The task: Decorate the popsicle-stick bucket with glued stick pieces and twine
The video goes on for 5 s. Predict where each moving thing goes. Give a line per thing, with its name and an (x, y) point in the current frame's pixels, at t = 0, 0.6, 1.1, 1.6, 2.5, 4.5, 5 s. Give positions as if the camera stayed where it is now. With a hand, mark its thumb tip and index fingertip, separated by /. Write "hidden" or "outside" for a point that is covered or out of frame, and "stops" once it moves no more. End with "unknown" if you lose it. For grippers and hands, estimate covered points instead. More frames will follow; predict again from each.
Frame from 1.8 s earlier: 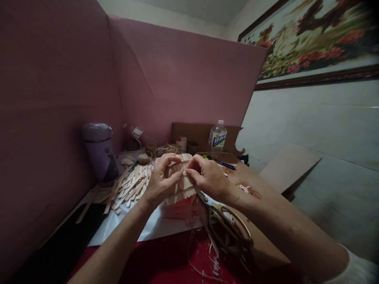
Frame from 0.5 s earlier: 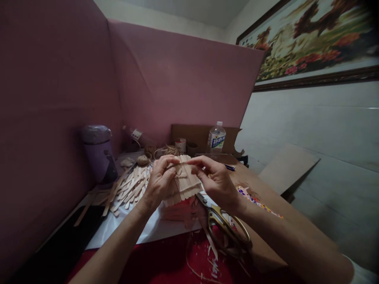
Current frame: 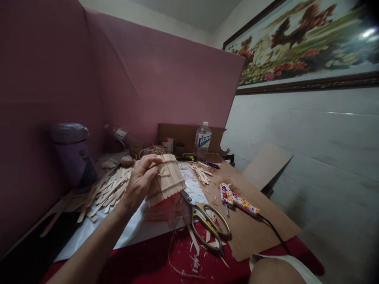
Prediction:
floral-patterned hot glue gun: (235, 200) (235, 200) (235, 200) (228, 197) (204, 180) (178, 177) (181, 176)

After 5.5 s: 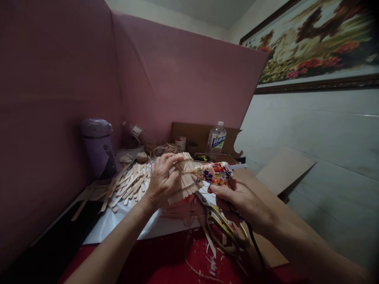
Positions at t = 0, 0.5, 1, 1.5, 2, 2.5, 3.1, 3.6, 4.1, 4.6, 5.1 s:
floral-patterned hot glue gun: (215, 174) (231, 168) (256, 205) (264, 206) stops
small cut wooden stick piece: hidden hidden hidden hidden hidden (197, 184) (192, 173) (188, 173) stops
left hand: (175, 170)/(184, 160) (176, 168)/(184, 159) (176, 165)/(181, 158) (175, 167)/(182, 158) (174, 167)/(182, 158) (175, 167)/(182, 159) (177, 169)/(184, 159) (178, 169)/(184, 160) (181, 172)/(185, 160) stops
right hand: (210, 185)/(226, 205) (224, 179)/(233, 198) (262, 210)/(253, 197) (200, 221)/(196, 222) (192, 220)/(188, 223) (199, 186)/(201, 187) (194, 177)/(195, 178) (190, 173)/(192, 175) (190, 172)/(193, 175) (197, 174)/(196, 176) (196, 177)/(191, 176)

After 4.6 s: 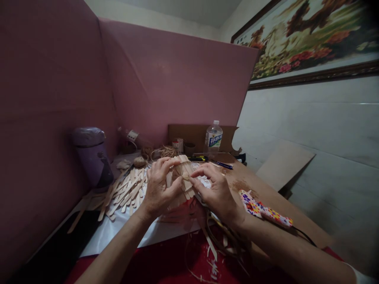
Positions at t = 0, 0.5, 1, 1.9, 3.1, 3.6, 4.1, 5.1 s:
left hand: (180, 176)/(181, 164) (179, 176)/(181, 164) (179, 175)/(180, 165) (178, 172)/(176, 164) (170, 169)/(176, 163) (171, 169)/(177, 163) (173, 170)/(178, 164) (178, 173)/(177, 163)
right hand: (193, 177)/(192, 179) (192, 180)/(187, 179) (189, 179)/(187, 180) (187, 176)/(184, 175) (184, 173)/(183, 174) (182, 173)/(183, 174) (186, 173)/(187, 172) (185, 173)/(187, 173)

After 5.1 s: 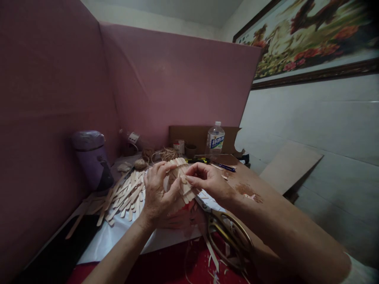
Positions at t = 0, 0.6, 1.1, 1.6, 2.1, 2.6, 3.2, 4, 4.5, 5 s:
left hand: (178, 177)/(177, 167) (178, 178)/(176, 167) (177, 177)/(175, 167) (177, 177)/(175, 168) (176, 177)/(175, 168) (177, 177)/(176, 168) (165, 173)/(174, 167) (161, 169)/(165, 165) (165, 169)/(169, 170) (168, 171)/(166, 171)
right hand: (185, 177)/(187, 177) (182, 181)/(188, 179) (184, 178)/(186, 178) (182, 179)/(188, 177) (181, 179)/(188, 178) (182, 180)/(188, 178) (189, 170)/(190, 177) (182, 204)/(191, 189) (183, 205)/(194, 190) (186, 202)/(195, 186)

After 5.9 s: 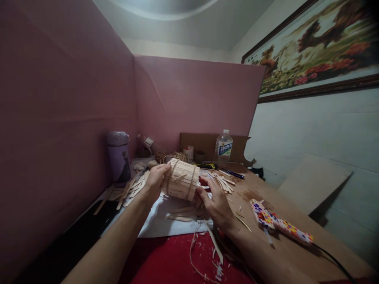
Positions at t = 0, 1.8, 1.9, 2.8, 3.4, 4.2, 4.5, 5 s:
small cut wooden stick piece: hidden (223, 190) (225, 189) (207, 181) (200, 185) (201, 184) stops
left hand: (175, 164)/(175, 169) (180, 162)/(179, 171) (180, 162)/(180, 171) (179, 162)/(177, 170) (182, 170)/(182, 164) (201, 185)/(200, 186) (200, 185)/(202, 183) (191, 176)/(193, 176)
right hand: (199, 186)/(197, 178) (229, 195)/(228, 197) (226, 190)/(227, 194) (208, 180)/(209, 182) (200, 188)/(201, 187) (202, 187)/(200, 185) (203, 186)/(201, 185) (205, 186)/(204, 184)

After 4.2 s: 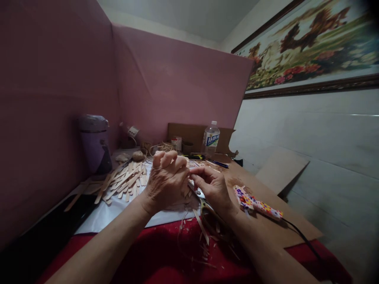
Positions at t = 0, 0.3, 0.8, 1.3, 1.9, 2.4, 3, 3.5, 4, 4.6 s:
floral-patterned hot glue gun: (253, 202) (253, 202) (253, 202) (253, 202) (253, 202) (253, 202) (253, 202) (249, 199) (256, 181) (196, 163)
small cut wooden stick piece: (189, 173) (190, 173) (191, 171) (192, 169) (193, 168) (195, 169) (194, 168) (164, 146) (165, 158) (164, 149)
left hand: (190, 173)/(189, 174) (189, 173)/(191, 172) (180, 164)/(182, 164) (164, 153)/(162, 150) (192, 169)/(194, 167) (194, 172)/(194, 176) (194, 166)/(189, 175) (165, 146)/(162, 152) (166, 159)/(163, 163) (163, 146)/(161, 151)
right hand: (191, 175)/(188, 174) (192, 175)/(189, 174) (194, 174)/(193, 172) (195, 173)/(195, 169) (196, 173)/(198, 169) (197, 173)/(200, 169) (211, 163)/(204, 164) (258, 201)/(247, 192) (249, 194)/(252, 197) (195, 178)/(200, 188)

